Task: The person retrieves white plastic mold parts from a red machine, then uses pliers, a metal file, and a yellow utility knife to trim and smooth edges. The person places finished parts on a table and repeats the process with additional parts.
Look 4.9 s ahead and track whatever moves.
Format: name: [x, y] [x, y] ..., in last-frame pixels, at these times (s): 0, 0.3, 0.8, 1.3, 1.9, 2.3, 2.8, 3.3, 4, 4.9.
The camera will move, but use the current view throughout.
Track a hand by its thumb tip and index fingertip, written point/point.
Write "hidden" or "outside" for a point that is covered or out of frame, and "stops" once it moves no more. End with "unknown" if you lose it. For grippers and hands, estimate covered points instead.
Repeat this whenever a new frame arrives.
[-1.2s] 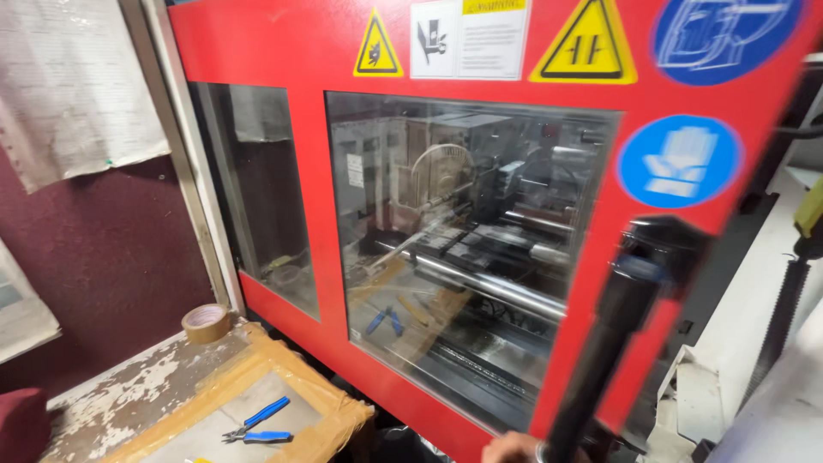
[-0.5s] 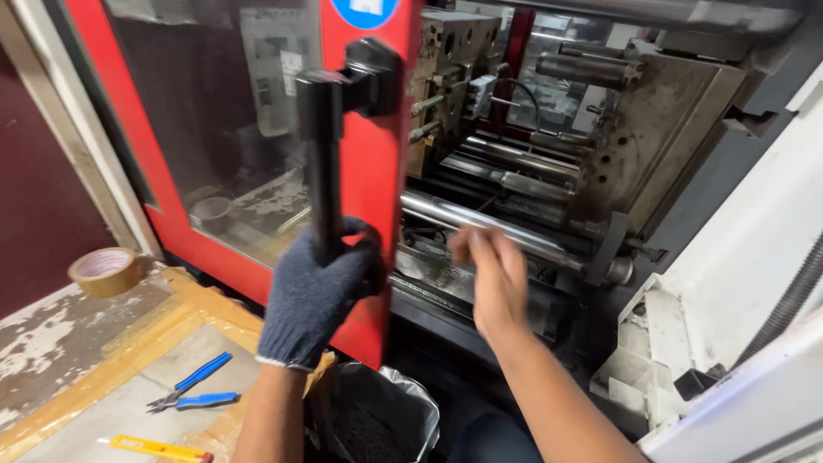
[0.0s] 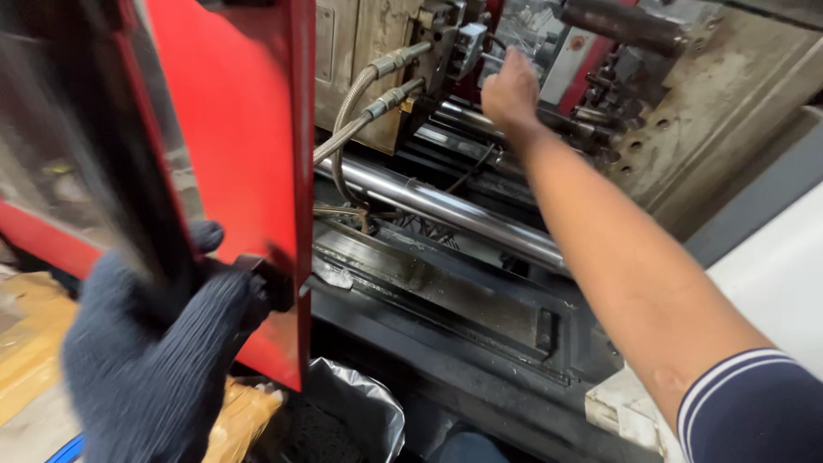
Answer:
red sliding machine door with windows and black handle: [161, 129] [137, 159] [131, 132] [42, 114] [318, 213] [421, 297] stops
white plastic molded part with sprue: [471, 49] [494, 43] [492, 43] outside outside outside outside outside outside outside
blue-handled cutting pliers: [67, 450] [67, 450] [67, 450] [67, 450] [67, 450] [67, 450] [67, 450] outside outside outside
left hand: [238, 274]/[207, 240] [243, 272]/[211, 241] [226, 277]/[202, 248] [225, 311]/[217, 291] outside outside outside outside outside outside
right hand: [501, 70]/[513, 44] [509, 47]/[517, 23] [488, 69]/[495, 78] [480, 400]/[471, 385] outside outside outside outside/[158, 445] outside outside

